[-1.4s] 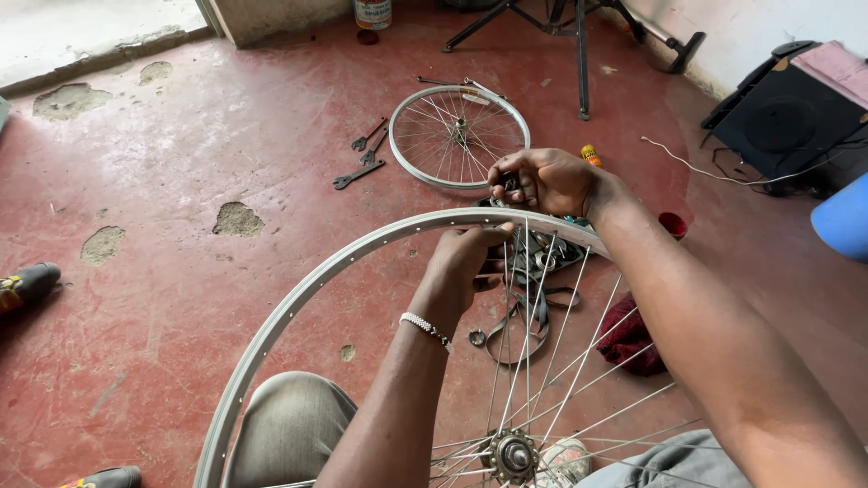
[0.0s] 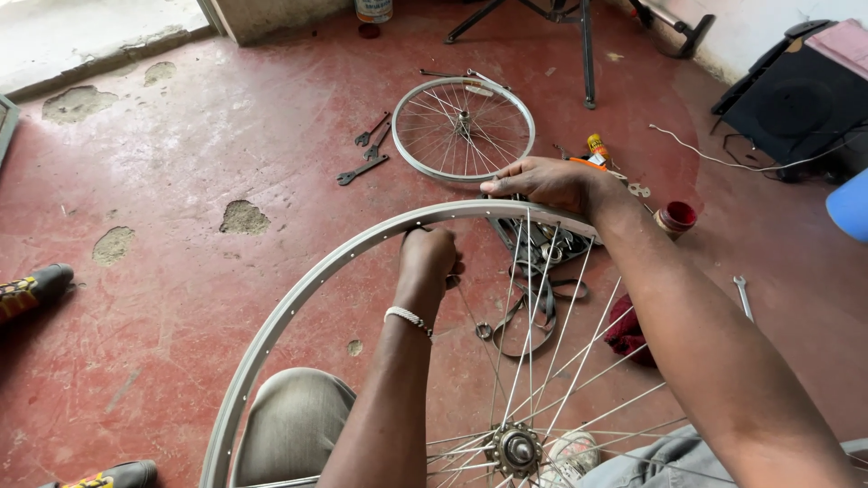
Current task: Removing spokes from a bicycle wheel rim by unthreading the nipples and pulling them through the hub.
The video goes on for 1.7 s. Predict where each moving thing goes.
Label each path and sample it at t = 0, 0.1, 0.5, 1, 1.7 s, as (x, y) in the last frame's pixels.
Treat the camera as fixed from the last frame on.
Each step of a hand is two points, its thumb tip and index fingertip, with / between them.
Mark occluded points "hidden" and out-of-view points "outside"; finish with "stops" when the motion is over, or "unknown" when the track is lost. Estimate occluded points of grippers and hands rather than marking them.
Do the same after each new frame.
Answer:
thin metal spoke: (477, 335) (476, 341) (501, 345) (497, 317) (524, 374)
left hand: (448, 239)/(452, 239) (437, 253)/(427, 250) (490, 239)/(496, 258) (504, 222)/(511, 235) (551, 234)/(540, 244)
right hand: (488, 187)/(491, 198) (490, 187)/(493, 198) (491, 188)/(496, 200) (490, 183)/(493, 193) (499, 173)/(503, 189)

